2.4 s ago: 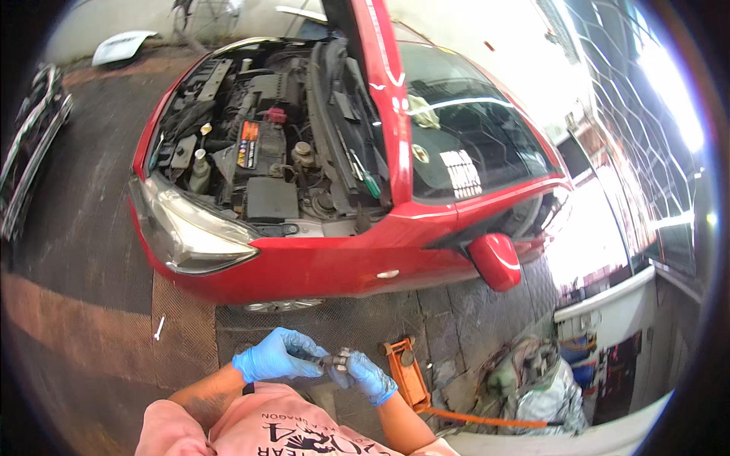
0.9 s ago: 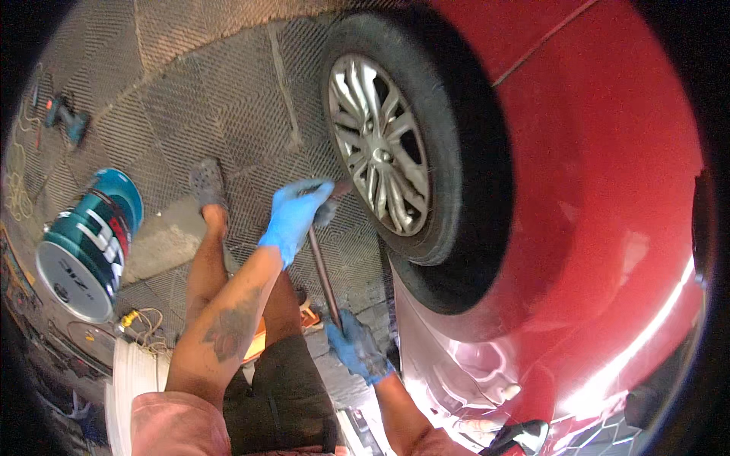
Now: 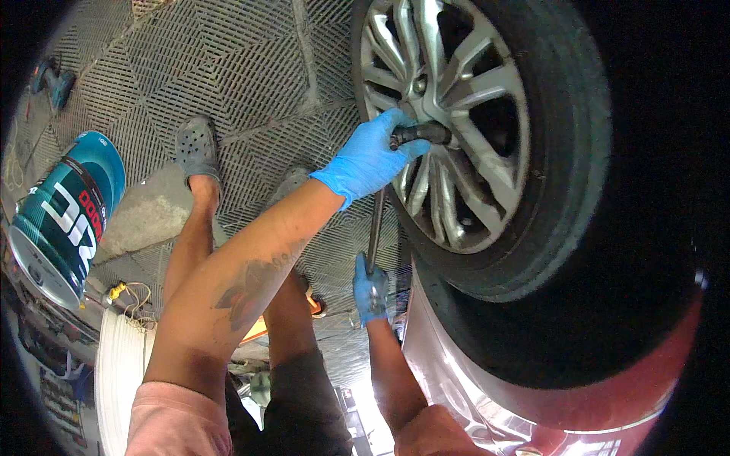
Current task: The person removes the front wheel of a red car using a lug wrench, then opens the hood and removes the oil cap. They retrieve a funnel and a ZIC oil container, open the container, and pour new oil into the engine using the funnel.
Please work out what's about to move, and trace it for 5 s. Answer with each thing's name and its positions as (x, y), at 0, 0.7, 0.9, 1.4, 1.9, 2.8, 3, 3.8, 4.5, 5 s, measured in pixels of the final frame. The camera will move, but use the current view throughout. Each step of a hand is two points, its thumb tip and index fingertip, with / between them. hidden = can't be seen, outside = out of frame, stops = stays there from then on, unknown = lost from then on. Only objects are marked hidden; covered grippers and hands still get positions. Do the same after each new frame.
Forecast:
long steel lug wrench with socket: (378, 211) (376, 213) (376, 220) (360, 223) (333, 144) (354, 187) (356, 192) (353, 194) (360, 181) (360, 184)
left hand: (423, 148)/(410, 128) (424, 143)/(404, 136) (424, 147)/(407, 140) (414, 143)/(414, 124) (386, 114)/(389, 118) (384, 101)/(382, 110) (387, 98)/(383, 108) (380, 99)/(382, 103) (404, 89)/(397, 102) (415, 79)/(399, 80)
right hand: (359, 258)/(357, 280) (350, 245)/(350, 254) (354, 243)/(354, 253) (358, 257)/(365, 265) (361, 304)/(372, 305) (349, 236)/(351, 251) (350, 239)/(350, 247) (354, 299)/(357, 281) (358, 243)/(357, 255) (349, 216)/(349, 222)

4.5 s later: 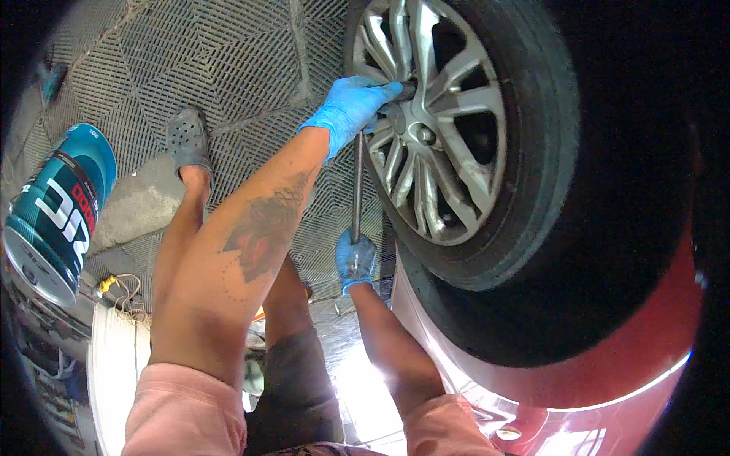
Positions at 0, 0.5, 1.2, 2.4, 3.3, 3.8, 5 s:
long steel lug wrench with socket: (358, 177) (357, 160) (373, 237) (371, 202) (143, 84) (74, 49) (74, 49)
left hand: (400, 87)/(392, 98) (413, 79)/(396, 78) (386, 136)/(390, 142) (388, 218)/(372, 232) (163, 375)/(163, 378) (118, 337)/(127, 342) unknown
right hand: (347, 232)/(346, 243) (338, 205)/(339, 211) (366, 302)/(372, 314) (362, 275)/(366, 270) (92, 165)/(120, 161) (260, 173)/(332, 148) unknown

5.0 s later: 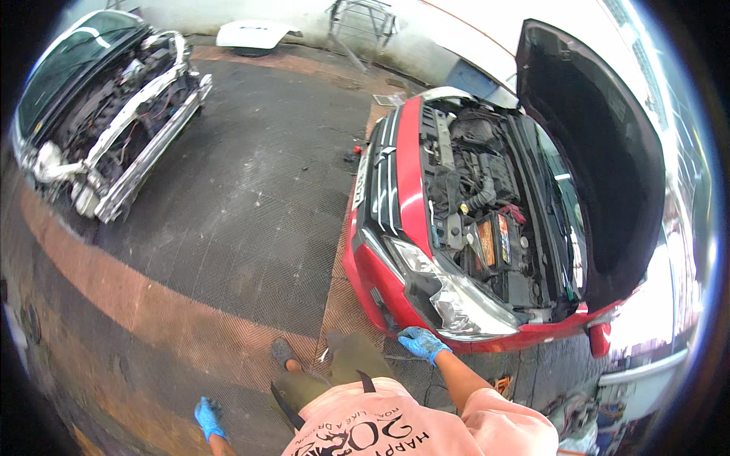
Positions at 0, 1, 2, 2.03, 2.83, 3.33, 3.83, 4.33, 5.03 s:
black rag: (443, 189) (443, 189) (413, 169) (407, 164) (388, 133) (414, 169) (422, 177) (435, 176) hidden
ratchet with teal handle: (476, 251) (476, 251) (476, 251) (476, 251) (409, 140) (423, 174) (431, 217) (419, 219) hidden
left hand: (200, 396)/(209, 402) (199, 236)/(201, 246) (416, 146)/(416, 164) (415, 146)/(416, 162) (399, 117)/(407, 128) (433, 153)/(427, 156) (430, 196)/(431, 186) (421, 198)/(426, 187) unknown
right hand: (399, 340)/(400, 336) (427, 238)/(433, 232) (393, 136)/(402, 139) (401, 141)/(408, 144) (406, 153)/(389, 161) (414, 179)/(414, 193) (426, 226)/(429, 230) (524, 274)/(529, 272) (518, 291)/(526, 283)

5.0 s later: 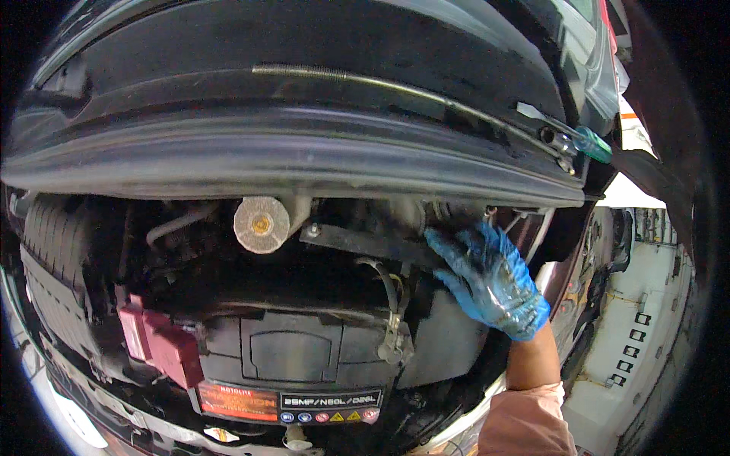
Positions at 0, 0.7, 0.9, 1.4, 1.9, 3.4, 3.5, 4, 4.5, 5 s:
battery hold-down bracket with hooked rod: (374, 244) (370, 257) (362, 268) (349, 276) (369, 243) (382, 238) (383, 237) (416, 267) (397, 253) (400, 244)
right hand: (441, 272)/(431, 229) (441, 285)/(426, 244) (436, 289)/(418, 250) (442, 274)/(415, 237) (446, 261)/(434, 221) (445, 253)/(436, 228) (451, 258)/(445, 230) (473, 313)/(466, 278) (474, 298)/(463, 273) (483, 297)/(465, 272)

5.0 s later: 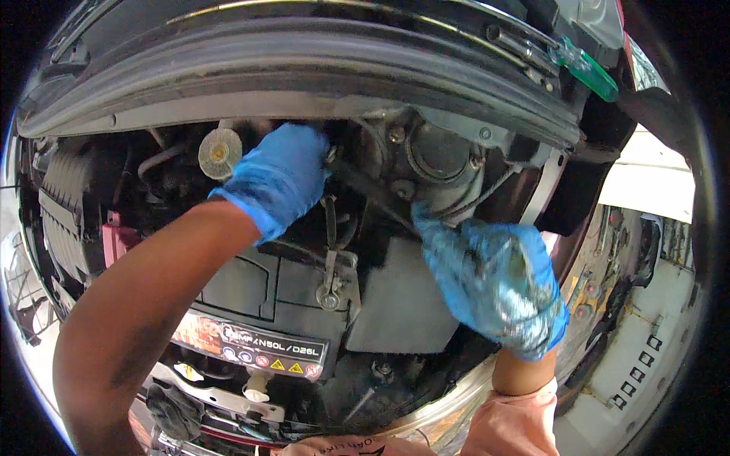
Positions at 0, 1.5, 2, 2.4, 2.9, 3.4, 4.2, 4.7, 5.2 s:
battery hold-down bracket with hooked rod: (374, 192) (306, 234) (31, 167) hidden (124, 425) outside outside outside outside
left hand: (316, 168)/(313, 160) (164, 252)/(163, 214) (41, 299)/(32, 286) (62, 400)/(55, 389) unknown
right hand: (461, 262)/(435, 225) (438, 247)/(451, 156) (441, 218)/(491, 91) (443, 179)/(503, 48) outside unknown

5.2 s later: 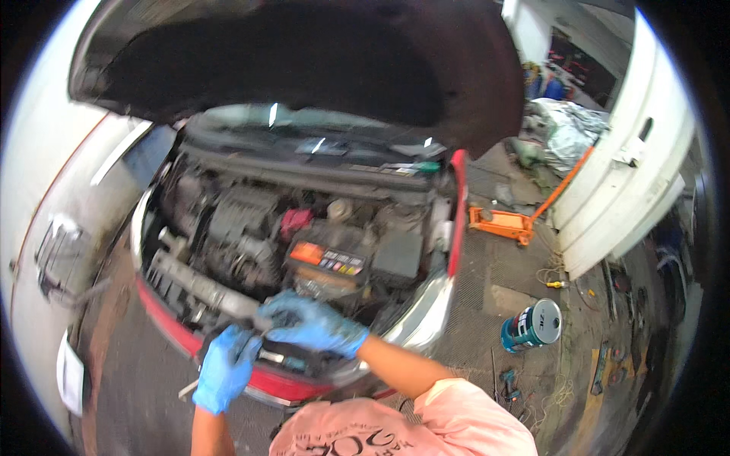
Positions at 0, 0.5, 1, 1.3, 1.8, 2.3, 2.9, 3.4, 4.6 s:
battery hold-down bracket with hooked rod: (253, 328) (272, 319) (284, 324) (285, 327) (280, 334) (297, 342) (284, 338) stops
left hand: (255, 346)/(253, 342) (278, 327)/(277, 333) (282, 333)/(278, 337) (286, 335)/(282, 333) (289, 340)/(283, 336) (288, 343)/(281, 338) (284, 344)/(278, 340) (280, 347)/(274, 341) (275, 349)/(270, 346)
right hand: (270, 338)/(264, 325) (280, 322)/(286, 319) (297, 327)/(292, 316) (298, 327)/(296, 321) (298, 333)/(289, 319) (302, 338)/(296, 328) (291, 329)/(285, 324) (288, 331)/(284, 326) (286, 340)/(282, 333)

